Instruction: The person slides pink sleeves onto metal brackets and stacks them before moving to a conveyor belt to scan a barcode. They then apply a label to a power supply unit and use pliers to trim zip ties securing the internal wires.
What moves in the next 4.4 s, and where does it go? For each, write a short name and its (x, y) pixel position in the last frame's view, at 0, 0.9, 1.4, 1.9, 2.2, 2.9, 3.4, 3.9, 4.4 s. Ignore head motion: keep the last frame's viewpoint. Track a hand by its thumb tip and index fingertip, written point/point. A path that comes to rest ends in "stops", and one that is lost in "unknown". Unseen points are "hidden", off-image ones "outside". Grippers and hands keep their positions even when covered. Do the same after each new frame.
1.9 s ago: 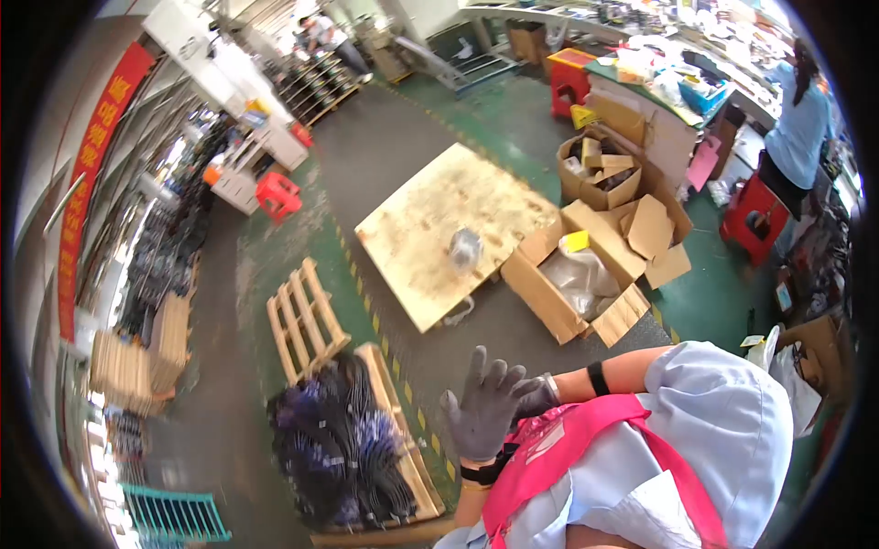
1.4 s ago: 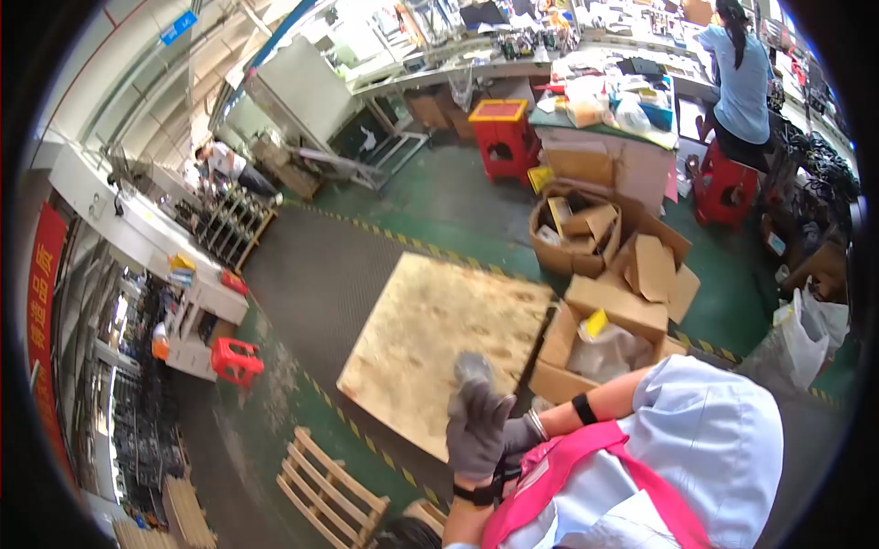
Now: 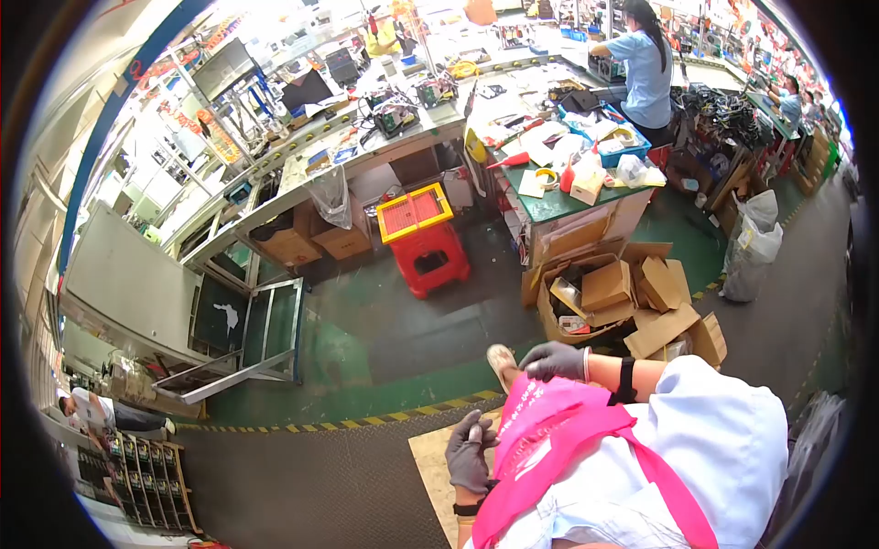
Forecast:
strip of barcode labels: hidden (476, 113) (476, 113) (485, 93) (370, 83) (265, 170) (272, 151) (271, 145) (284, 147)
left hand: (475, 429)/(473, 416) (375, 188)/(381, 193) (364, 193)/(368, 196) (352, 187)/(356, 189) (314, 192)/(319, 192) (270, 174)/(262, 171) (275, 156)/(272, 154) (274, 149)/(274, 142) (283, 145)/(287, 142)
right hand: (529, 370)/(523, 371) (435, 148)/(434, 152) (514, 107)/(515, 109) (527, 98)/(527, 99) (419, 90)/(418, 91) (268, 171)/(269, 174) (277, 154)/(277, 155) (275, 145)/(277, 147) (297, 140)/(298, 143)

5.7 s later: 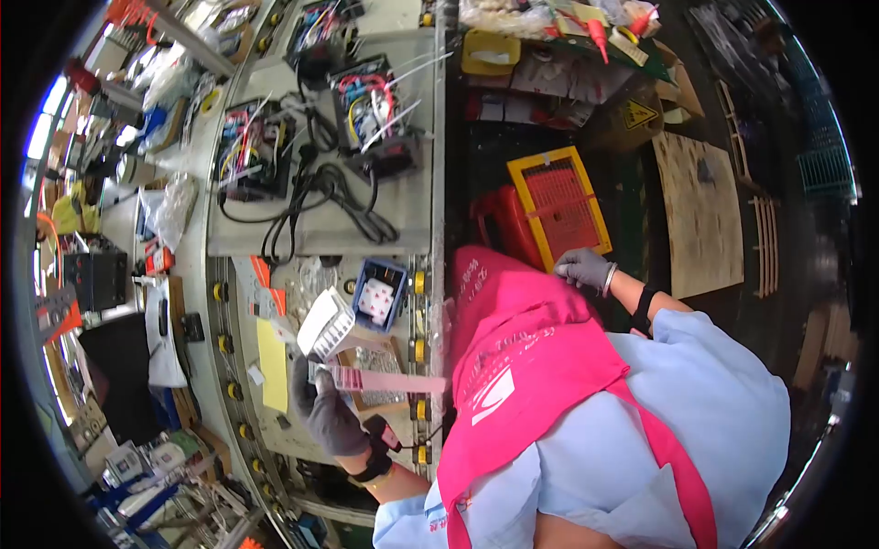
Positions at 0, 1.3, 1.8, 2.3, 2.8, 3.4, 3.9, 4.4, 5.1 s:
strip of barcode labels: (330, 350) (232, 231) (251, 209) (354, 224) (350, 283) (329, 280) (318, 280) (326, 269) (323, 269)
black handheld barcode scanner: hidden hidden outside (389, 81) (353, 192) (343, 189) (343, 196) (351, 180) (374, 185)
left hand: (318, 380)/(298, 359) (242, 241)/(219, 248) (258, 215)/(236, 215) (374, 224)/(338, 206) (381, 276)/(343, 261) (367, 264)/(331, 251) (362, 265)/(330, 256) (371, 261)/(334, 249) (375, 258)/(337, 245)
right hand: (556, 274)/(556, 278) outside outside (365, 129)/(336, 90) (349, 314)/(270, 227) (316, 301)/(261, 239) (321, 301)/(264, 231) (324, 281)/(267, 204) (348, 290)/(287, 231)

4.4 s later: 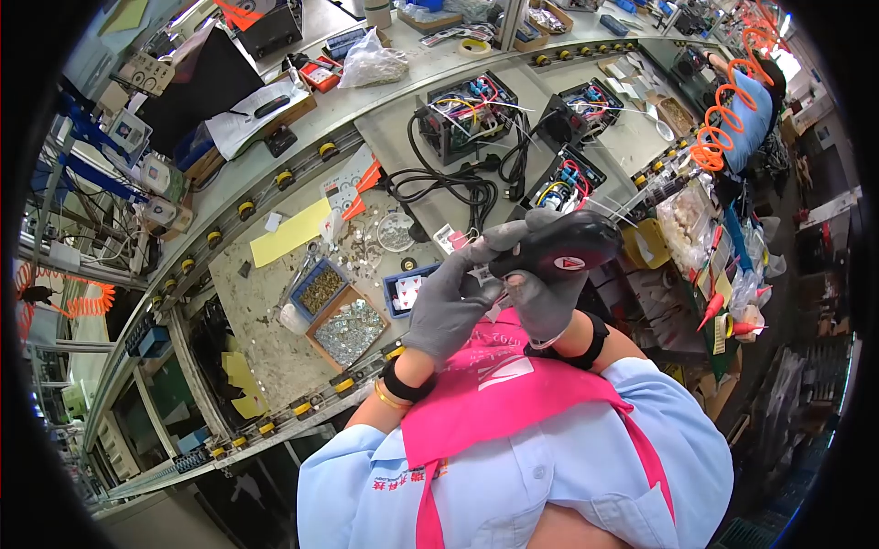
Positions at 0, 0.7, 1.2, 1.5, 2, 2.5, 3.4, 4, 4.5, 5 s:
red stool with yellow grid top: (609, 236) (609, 236) (609, 236) (609, 236) (609, 236) (609, 236) (609, 236) (609, 236) (609, 236) (606, 357)
strip of barcode labels: (467, 257) (471, 256) (483, 272) (483, 269) (453, 233) (470, 285) (361, 348) (392, 367) (413, 343) (441, 316)
black handheld barcode scanner: (560, 247) (565, 264) (561, 246) (563, 232) (498, 212) (485, 223) (428, 314) (379, 325) (356, 340) (372, 294)
left hand: (496, 287)/(486, 254) (506, 291)/(495, 256) (498, 303)/(491, 257) (500, 296)/(491, 249) (493, 273)/(475, 233) (456, 239)/(454, 228) (436, 325)/(426, 307) (400, 351)/(410, 341) (370, 359)/(373, 345) (382, 310)/(384, 289)
right hand: (513, 280)/(535, 206) (509, 298)/(524, 231) (505, 282)/(527, 216) (511, 263)/(528, 198) (487, 258)/(485, 246) (474, 275)/(478, 262) (439, 299)/(423, 309) (399, 340)/(373, 308) (540, 346)/(539, 336) (550, 379)/(562, 369)

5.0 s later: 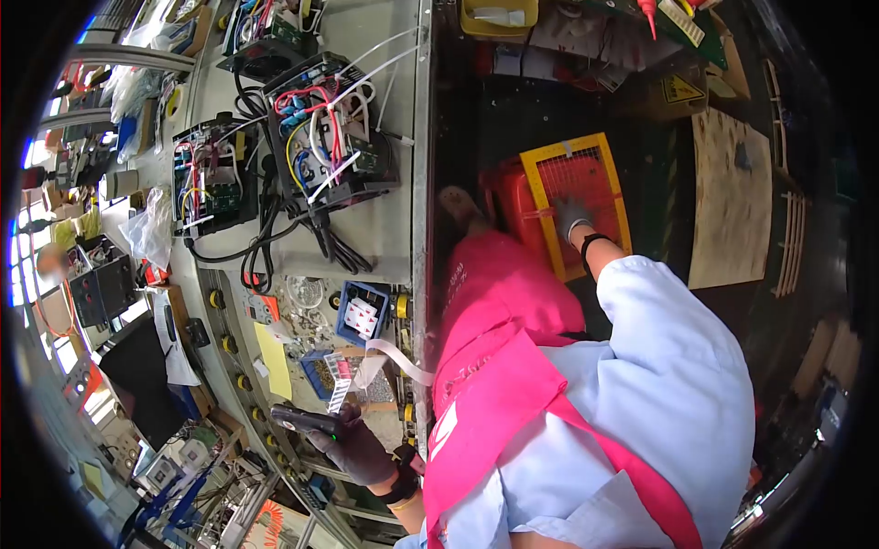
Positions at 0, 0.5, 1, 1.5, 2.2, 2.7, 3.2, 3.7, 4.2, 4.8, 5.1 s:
red stool with yellow grid top: (566, 206) (578, 222) (602, 198) (642, 139) (642, 139) (642, 139) (642, 139) hidden hidden hidden hidden
strip of barcode labels: (360, 373) (342, 377) (326, 400) (433, 123) outside outside stops
black handheld barcode scanner: (305, 423) (284, 427) (287, 466) outside outside stops
green and red cutting pliers: hidden hidden hidden outside outside outside outside outside outside (369, 55) (355, 62)
bunch of white zip tie tails: hidden hidden hidden hidden hidden hidden hidden (353, 6) (365, 37) (276, 36) (287, 26)
left hand: (313, 439)/(305, 413) (290, 446)/(294, 418) (299, 489)/(289, 454) outside outside outside outside (527, 8)/(507, 4) (353, 47)/(344, 50) (298, 53)/(303, 64) (306, 50)/(310, 57)
right hand: (558, 222)/(560, 200) (579, 246)/(586, 228) (591, 217)/(595, 200) outside outside outside outside outside outside (407, 58)/(357, 25) (394, 60)/(347, 33)

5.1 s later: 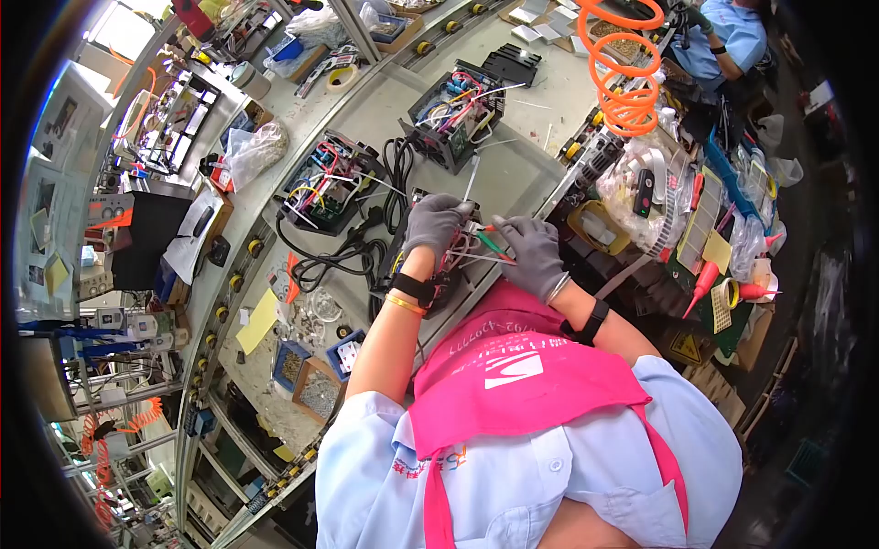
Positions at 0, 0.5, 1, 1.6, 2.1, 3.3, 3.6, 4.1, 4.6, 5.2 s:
green and red cutting pliers: (486, 240) (512, 239) (497, 263) (467, 250) (417, 286) (434, 262) (531, 243) (504, 276) (505, 280) (502, 285)
bunch of white zip tie tails: (470, 181) (391, 185) (486, 272) (318, 311) (427, 317) (389, 318) (496, 288) (496, 262) (507, 271) (503, 271)
left hand: (467, 205)/(465, 209) (403, 202)/(406, 197) (481, 280)/(485, 260) (340, 295)/(348, 288) (420, 318)/(423, 292) (404, 315)/(409, 315) (495, 306)/(493, 296) (484, 273)/(483, 260) (488, 276)/(489, 265) (488, 277)/(489, 267)
right hand: (507, 258)/(497, 218) (532, 254)/(519, 219) (504, 267)/(487, 235) (487, 258)/(464, 227) (430, 275)/(411, 270) (455, 263)/(425, 242) (539, 259)/(533, 226) (517, 283)/(506, 253) (509, 285)/(495, 255) (507, 288)/(494, 267)

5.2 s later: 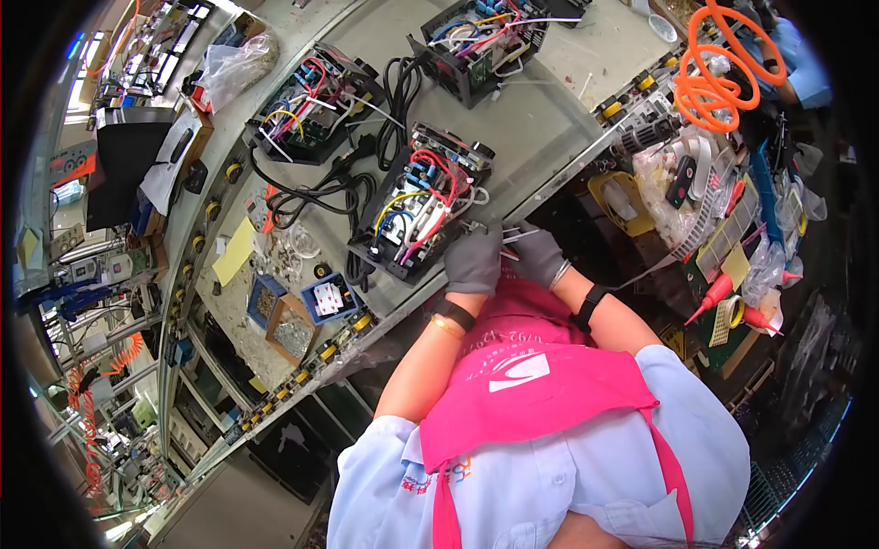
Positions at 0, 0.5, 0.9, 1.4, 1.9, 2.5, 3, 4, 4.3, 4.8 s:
green and red cutting pliers: (505, 250) (540, 113) (333, 73) (327, 80) (287, 80) (267, 108) (273, 109) (331, 71) (330, 68) (345, 84)
bunch of white zip tie tails: (511, 240) (206, 273) (315, 119) (318, 103) (239, 178) (273, 152) (268, 155) (339, 119) (334, 123) (366, 133)
left hand: (491, 241)/(494, 229) (173, 263)/(198, 278) (305, 138)/(298, 107) (307, 103)/(307, 89) (241, 160)/(259, 160) (280, 140)/(293, 151) (274, 142)/(287, 150) (350, 108)/(363, 112) (342, 108)/(357, 111) (361, 143)/(366, 150)
right hand: (510, 255)/(499, 228) (570, 142)/(552, 82) (361, 61)/(330, 51) (347, 66)/(316, 62) (305, 73)/(282, 65) (283, 92)/(257, 97) (288, 90)/(271, 93) (346, 58)/(322, 63) (346, 57)/(323, 61) (362, 70)/(344, 65)

